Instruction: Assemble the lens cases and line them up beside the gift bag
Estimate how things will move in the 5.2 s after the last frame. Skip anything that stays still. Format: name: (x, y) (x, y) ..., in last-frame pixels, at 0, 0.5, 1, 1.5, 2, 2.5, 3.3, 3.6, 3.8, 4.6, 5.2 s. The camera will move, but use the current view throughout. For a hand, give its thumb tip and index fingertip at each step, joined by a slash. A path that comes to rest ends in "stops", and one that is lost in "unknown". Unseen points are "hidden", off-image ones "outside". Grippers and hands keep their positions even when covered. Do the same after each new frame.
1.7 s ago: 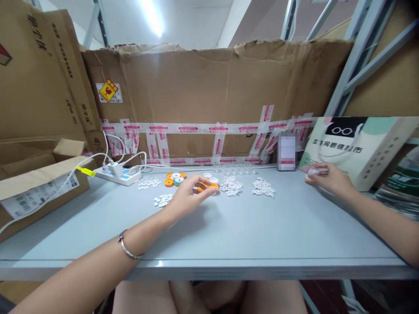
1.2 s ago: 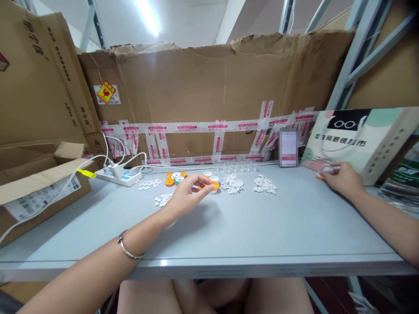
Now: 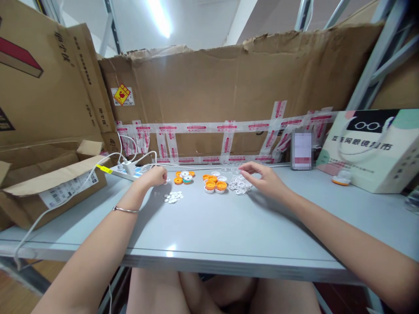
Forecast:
white round case base: (188, 178) hidden hidden hidden hidden (221, 200) (217, 206) stops
small white gear: hidden hidden hidden hidden hidden hidden hidden hidden hidden (179, 186) (216, 199)
left hand: (163, 182)/(165, 182) (215, 198)/(217, 202) (213, 189)/(213, 191) (186, 178)/(188, 180) (188, 175)/(189, 177) (217, 201)/(218, 206) (164, 184)/(163, 185) (157, 191)/(158, 192) (158, 193)/(159, 194) (175, 190)/(177, 190) (216, 201)/(216, 202)
right hand: (242, 172)/(239, 171) (240, 175)/(239, 175) (239, 177)/(238, 179) (238, 178)/(238, 182) (238, 177)/(239, 182) (236, 179)/(237, 183) (235, 181)/(236, 185) (234, 181)/(235, 186) (234, 181)/(236, 186) (231, 184)/(231, 189) (218, 209)/(215, 196)

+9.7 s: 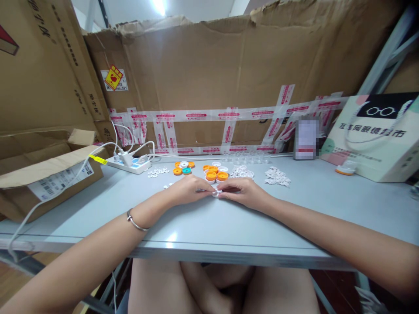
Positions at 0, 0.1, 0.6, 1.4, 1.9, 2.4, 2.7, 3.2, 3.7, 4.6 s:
small white gear: hidden hidden hidden hidden hidden (196, 184) (214, 187) (213, 185) (214, 185) hidden
left hand: (212, 194)/(217, 196) (212, 194)/(217, 196) (212, 194)/(218, 196) (185, 169)/(187, 171) (173, 187)/(177, 188) (193, 183)/(195, 185) (213, 189)/(214, 190) (214, 193)/(211, 193) (213, 184)/(210, 184) (180, 182)/(183, 185)
right hand: (219, 196)/(215, 193) (219, 196)/(215, 193) (219, 196)/(216, 195) (219, 196)/(216, 196) (219, 197)/(215, 192) (219, 198)/(215, 191) (219, 198)/(215, 189) (217, 199)/(214, 187) (217, 199)/(216, 186) (217, 197)/(218, 183)

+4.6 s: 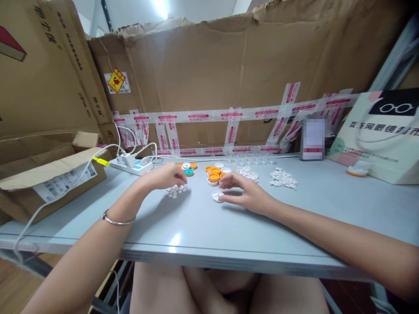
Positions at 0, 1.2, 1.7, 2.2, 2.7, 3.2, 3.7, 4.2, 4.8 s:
left hand: (182, 184)/(185, 187) (221, 201)/(219, 196) (220, 201)/(218, 196) (219, 202)/(218, 196) (219, 202)/(218, 196) (205, 177)/(204, 174) (179, 179)/(183, 180) (180, 178)/(183, 179) (186, 173)/(187, 173)
right hand: (220, 200)/(221, 185) (226, 195)/(222, 198) (226, 195)/(224, 201) (227, 196)/(222, 202) (229, 197)/(221, 203) (228, 191)/(223, 192) (218, 205)/(216, 190) (220, 205)/(215, 193) (220, 206)/(215, 196)

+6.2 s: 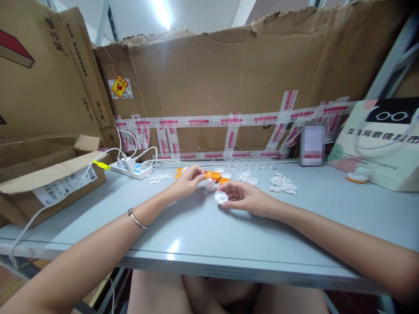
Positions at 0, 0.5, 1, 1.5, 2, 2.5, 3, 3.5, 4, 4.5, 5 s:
white round case base: (221, 197) (225, 191) (226, 189) (226, 191) (227, 190) (227, 191) (226, 190) (226, 191) (226, 192) (218, 204) (217, 207)
orange round case housing: (209, 175) (214, 174) (214, 180) (219, 184) (221, 188) (221, 188) (221, 189) (221, 192) (221, 190) (217, 199) (215, 201)
left hand: (206, 175)/(204, 177) (210, 174)/(212, 171) (213, 179)/(221, 174) (219, 187)/(223, 180) (220, 190)/(224, 185) (221, 191)/(224, 186) (221, 190)/(224, 190) (221, 191)/(223, 192) (223, 195)/(223, 192) (220, 206)/(221, 200) (214, 209)/(220, 204)
right hand: (222, 206)/(217, 195) (225, 198)/(218, 187) (226, 196)/(218, 185) (225, 197)/(219, 187) (224, 198)/(218, 189) (223, 198)/(218, 188) (223, 198)/(216, 185) (222, 198)/(222, 174) (222, 198)/(226, 188) (221, 207)/(223, 193) (273, 187)/(269, 184)

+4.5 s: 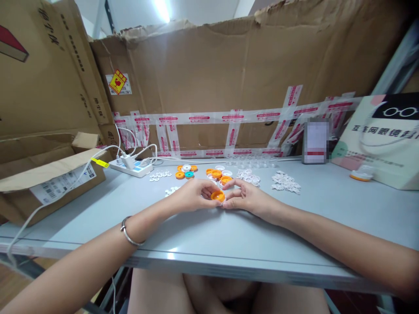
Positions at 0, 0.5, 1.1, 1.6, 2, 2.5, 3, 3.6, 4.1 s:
white lens basket holder: hidden hidden (264, 168) (230, 140) (221, 150) (221, 161) (224, 167) stops
left hand: (220, 205)/(222, 198) (214, 208)/(220, 202) (224, 195)/(223, 180) (233, 143)/(231, 135) (219, 148)/(221, 143) (227, 164)/(229, 155) (226, 169)/(225, 156) (228, 173)/(222, 165) (230, 177)/(221, 170)
right hand: (221, 206)/(223, 191) (275, 185)/(271, 182) (259, 170)/(263, 170) (239, 137)/(243, 138) (248, 143)/(244, 147) (246, 172)/(245, 171) (252, 169)/(250, 170) (252, 175)/(249, 166) (246, 170)/(241, 171)

